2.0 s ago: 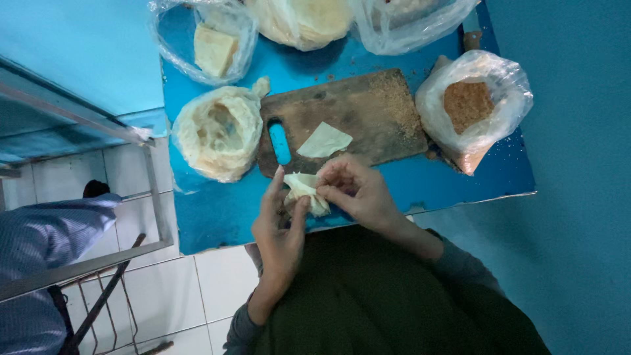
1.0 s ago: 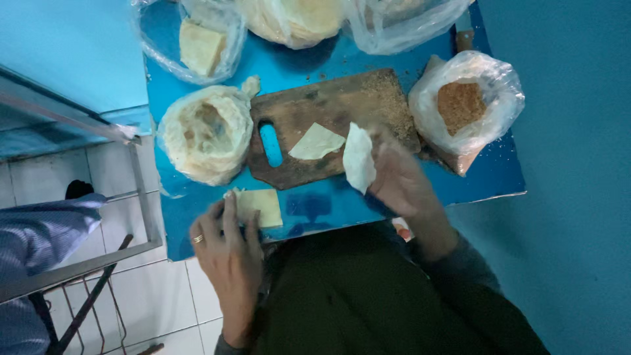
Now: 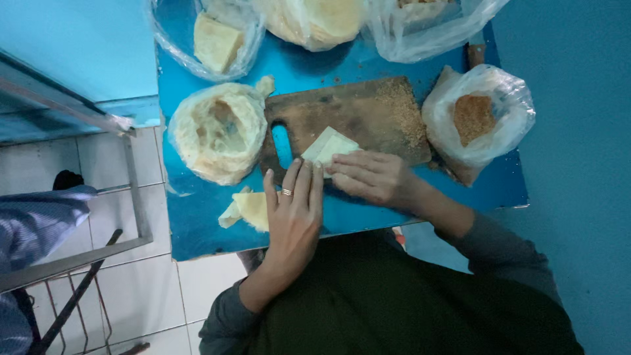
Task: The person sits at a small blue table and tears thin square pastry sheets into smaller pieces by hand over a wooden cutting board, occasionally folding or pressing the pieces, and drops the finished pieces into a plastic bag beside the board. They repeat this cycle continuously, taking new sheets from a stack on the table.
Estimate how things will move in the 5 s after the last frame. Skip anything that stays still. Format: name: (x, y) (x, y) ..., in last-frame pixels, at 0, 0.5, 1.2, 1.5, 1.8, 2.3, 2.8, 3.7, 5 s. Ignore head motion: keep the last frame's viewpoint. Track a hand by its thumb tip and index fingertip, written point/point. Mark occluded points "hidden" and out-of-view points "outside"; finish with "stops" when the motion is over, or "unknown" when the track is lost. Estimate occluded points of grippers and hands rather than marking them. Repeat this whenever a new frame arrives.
left hand: (314, 196)/(315, 163) (324, 191)/(321, 161) (336, 188)/(332, 162) (334, 188)/(330, 162) (331, 187)/(330, 161) (329, 188)/(326, 161) (322, 188)/(324, 156) (298, 192)/(306, 174) (292, 176)/(282, 166)
right hand: (344, 188)/(337, 179) (350, 130)/(347, 135) (267, 109)/(242, 105) (250, 132)/(253, 129) (278, 111)/(261, 128) (278, 126)/(264, 137) (348, 116)/(321, 119) (352, 160)/(333, 136) (452, 107)/(503, 48)

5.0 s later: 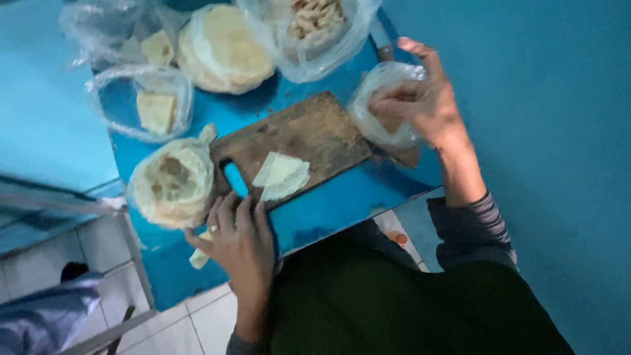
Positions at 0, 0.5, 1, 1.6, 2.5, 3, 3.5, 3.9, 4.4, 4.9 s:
thin pastry wrapper: (283, 177) (283, 177) (283, 177) (283, 177) (278, 173) (278, 171) (282, 172) (281, 174) (280, 168) (278, 163)
left hand: (260, 205)/(249, 199) (271, 199)/(261, 197) (274, 195)/(270, 195) (270, 196)/(265, 184) (280, 191)/(278, 172) (281, 182)/(275, 178) (287, 191)/(280, 183) (281, 209)/(279, 185) (277, 194)/(278, 181) (280, 178)/(269, 172)
right hand: (379, 104)/(403, 43) (294, 186)/(270, 176) (406, 107)/(406, 73) (300, 174)/(294, 151) (306, 171)/(301, 145) (300, 177)/(294, 151) (298, 161)/(293, 147) (308, 180)/(305, 155) (299, 178)/(295, 167) (287, 170)/(283, 150)

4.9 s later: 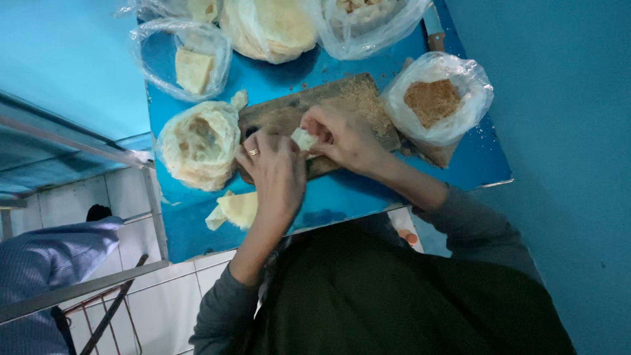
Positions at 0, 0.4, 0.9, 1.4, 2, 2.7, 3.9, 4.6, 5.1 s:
thin pastry wrapper: (305, 140) (304, 145) (307, 146) (311, 145) (305, 143) (304, 140) (303, 136) (308, 126) (312, 119)
left hand: (303, 156)/(294, 148) (303, 160)/(295, 154) (299, 163)/(297, 153) (299, 166)/(297, 158) (300, 165)/(300, 151) (302, 153)/(298, 147) (303, 149)/(297, 143) (296, 168)/(298, 150) (302, 173)/(307, 155)
right hand: (311, 150)/(310, 129) (328, 152)/(318, 132) (316, 171)/(310, 138) (337, 156)/(330, 134) (318, 169)/(312, 151) (316, 149)/(317, 133) (316, 144)/(313, 123) (309, 116)/(307, 90) (320, 122)/(323, 92)

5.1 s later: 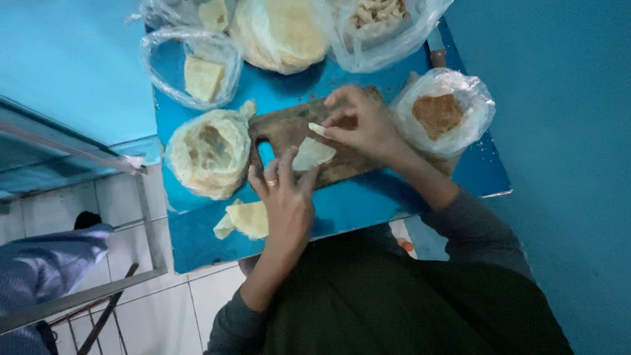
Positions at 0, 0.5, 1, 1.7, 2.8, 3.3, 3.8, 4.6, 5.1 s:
thin pastry wrapper: (318, 129) (324, 180) (321, 184) (323, 190) hidden hidden hidden hidden hidden
left hand: (308, 181)/(313, 165) (317, 187)/(312, 176) (329, 189)/(322, 175) (329, 196)/(327, 183) (260, 147)/(253, 140) (292, 165)/(281, 158) (294, 167)/(293, 160) (300, 160)/(304, 147) (306, 157)/(307, 150)
right hand: (325, 132)/(329, 103) (343, 171)/(334, 141) (344, 182)/(342, 160) (361, 156)/(361, 129) (415, 131)/(417, 106) (427, 130)/(426, 104) (316, 155)/(323, 142) (332, 154)/(332, 126) (330, 147)/(334, 122)

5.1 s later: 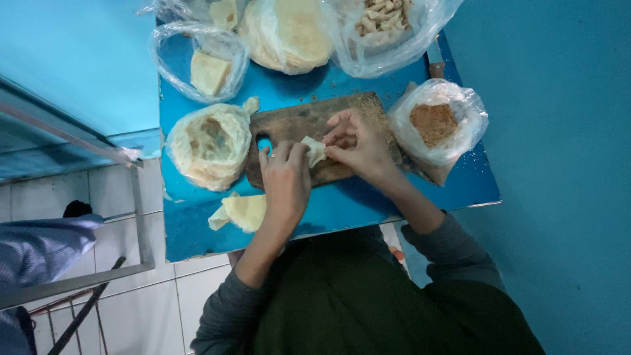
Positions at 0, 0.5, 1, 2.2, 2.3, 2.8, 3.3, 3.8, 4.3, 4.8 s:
stack of square pastry sheets: (246, 212) (246, 212) (246, 212) (246, 212) (246, 212) (246, 212) (246, 212) (246, 212) (246, 212) (274, 213)
thin pastry wrapper: (314, 151) (309, 151) (306, 144) (302, 146) (302, 147) (305, 143) (310, 134) (342, 84) (379, 57) (379, 57)
crumpled pastry scrap: (218, 218) (218, 218) (218, 218) (218, 218) (218, 218) (218, 218) (218, 218) (218, 218) (253, 203) (248, 201)
left hand: (304, 157)/(306, 150) (298, 172)/(300, 162) (299, 156)/(296, 148) (293, 155)/(296, 147) (293, 157)/(297, 150) (259, 166)/(251, 133) (190, 254)/(170, 239) (223, 235)/(210, 226) (251, 216)/(243, 209) (248, 223)/(239, 216)
right hand: (328, 149)/(334, 125) (323, 157)/(321, 134) (310, 150)/(312, 133) (309, 144)/(310, 127) (308, 145)/(311, 125) (310, 133)/(302, 119) (312, 122)/(313, 109) (354, 86)/(356, 78) (307, 175)/(294, 145) (267, 202)/(257, 161)

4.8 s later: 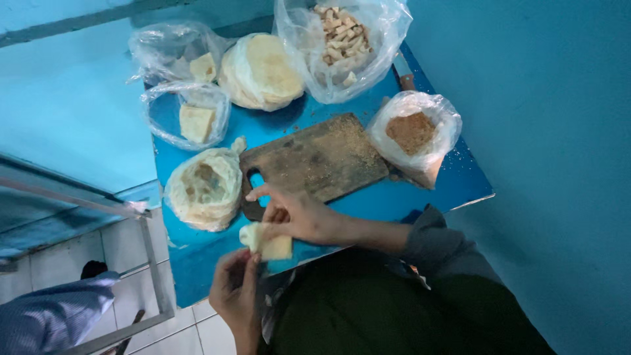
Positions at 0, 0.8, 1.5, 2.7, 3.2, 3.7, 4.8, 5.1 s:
stack of square pastry sheets: (274, 244) (306, 133) (227, 252) (329, 134) (306, 169) (287, 209) (259, 240) (258, 238)
crumpled pastry scrap: (249, 236) (233, 243) (170, 269) (223, 241) stops
thin pastry wrapper: hidden hidden hidden hidden hidden (279, 204) (301, 169) (298, 180)
left hand: (254, 256)/(245, 251) (220, 254)/(214, 246) (167, 281)/(159, 285) (213, 241)/(200, 249) (278, 231)/(254, 210) (275, 217)/(280, 208) (256, 251)/(237, 238) (270, 238)/(251, 223)
right hand: (269, 233)/(254, 196) (307, 122)/(296, 104) (224, 244)/(218, 232) (335, 153)/(327, 137) (314, 163)/(313, 154) (295, 216)/(289, 195) (318, 184)/(311, 174) (313, 193)/(308, 177)

